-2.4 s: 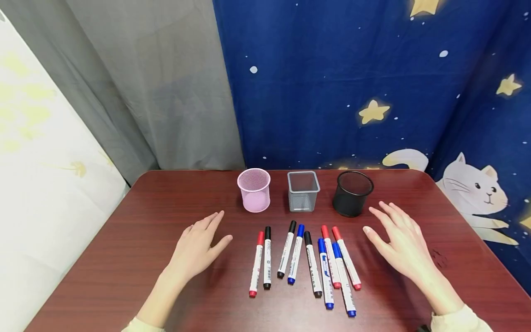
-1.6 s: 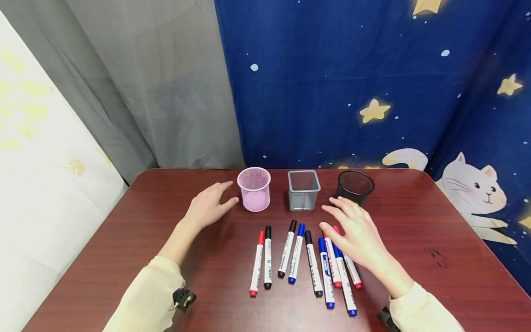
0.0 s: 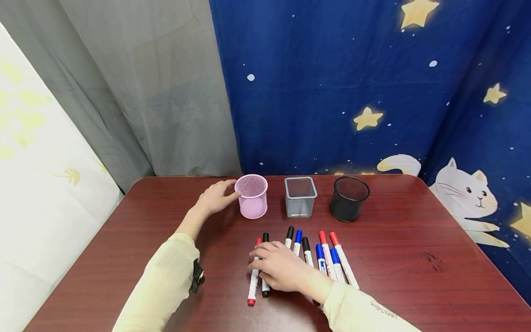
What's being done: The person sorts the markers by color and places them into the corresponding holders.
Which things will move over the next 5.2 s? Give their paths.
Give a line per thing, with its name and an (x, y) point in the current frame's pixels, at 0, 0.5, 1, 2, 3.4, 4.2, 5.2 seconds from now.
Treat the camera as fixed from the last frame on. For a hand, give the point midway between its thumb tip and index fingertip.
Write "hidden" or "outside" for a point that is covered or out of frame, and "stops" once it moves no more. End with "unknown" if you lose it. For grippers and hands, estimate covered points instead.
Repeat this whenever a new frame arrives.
red-capped white marker: (255, 272) (255, 272) (255, 272) (254, 277) (257, 266) (264, 240) (267, 211)
right hand: (250, 271) (249, 281) (249, 283) (249, 283) (245, 269) (253, 236) (259, 204)

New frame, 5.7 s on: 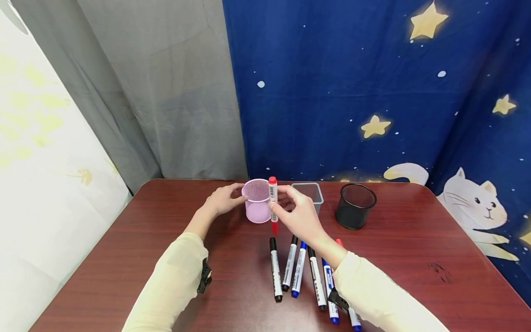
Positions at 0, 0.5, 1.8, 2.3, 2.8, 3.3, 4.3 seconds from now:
red-capped white marker: (274, 205) (272, 197) (267, 178) (266, 173) (263, 174) (263, 181) (254, 193)
right hand: (265, 198) (264, 191) (260, 172) (258, 166) (256, 168) (256, 173) (265, 176)

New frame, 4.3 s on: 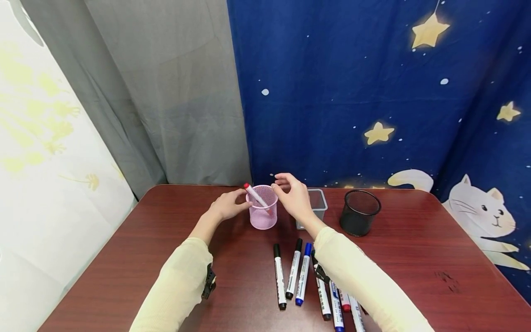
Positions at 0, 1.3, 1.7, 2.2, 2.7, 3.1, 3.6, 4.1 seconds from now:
red-capped white marker: (344, 299) (344, 299) (344, 299) (344, 299) (344, 299) (344, 299) (344, 299) (358, 287)
right hand: (269, 181) (289, 212) (296, 221) (312, 237) (322, 250) (329, 262) (336, 277) (338, 281)

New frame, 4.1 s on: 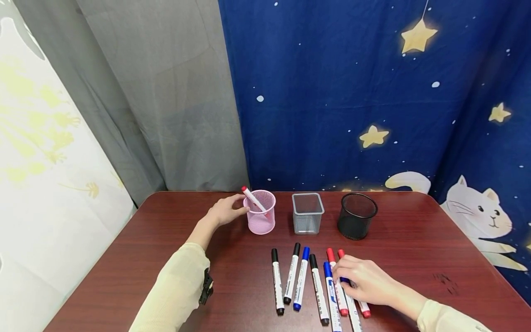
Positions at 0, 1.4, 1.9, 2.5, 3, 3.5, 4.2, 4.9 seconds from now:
red-capped white marker: (337, 282) (331, 284) (330, 285) (328, 283) (322, 279) (312, 273) (301, 257) (292, 225)
right hand: (334, 284) (328, 289) (327, 290) (323, 289) (318, 282) (307, 274) (294, 256) (287, 225)

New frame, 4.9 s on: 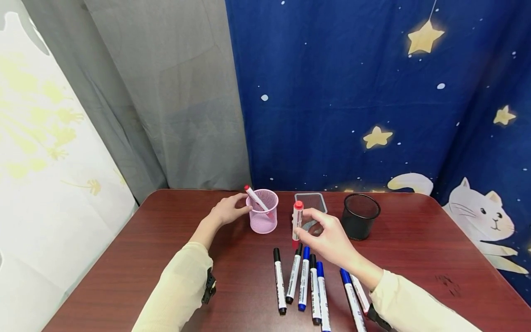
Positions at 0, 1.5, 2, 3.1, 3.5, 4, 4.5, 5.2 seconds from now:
red-capped white marker: (297, 224) (273, 194) (269, 189) (265, 188) (265, 193) (268, 206) stops
right hand: (291, 225) (266, 192) (263, 187) (258, 184) (258, 186) (261, 186) (262, 187) (269, 206)

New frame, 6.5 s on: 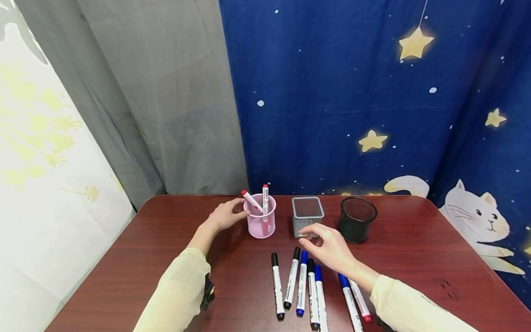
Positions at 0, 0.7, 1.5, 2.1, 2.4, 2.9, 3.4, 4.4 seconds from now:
red-capped white marker: (357, 291) (357, 291) (357, 291) (356, 288) (357, 288) (356, 290) (358, 289) (354, 268)
right hand: (295, 239) (314, 259) (340, 279) (350, 296) (348, 298) (349, 298) (351, 295) (345, 268)

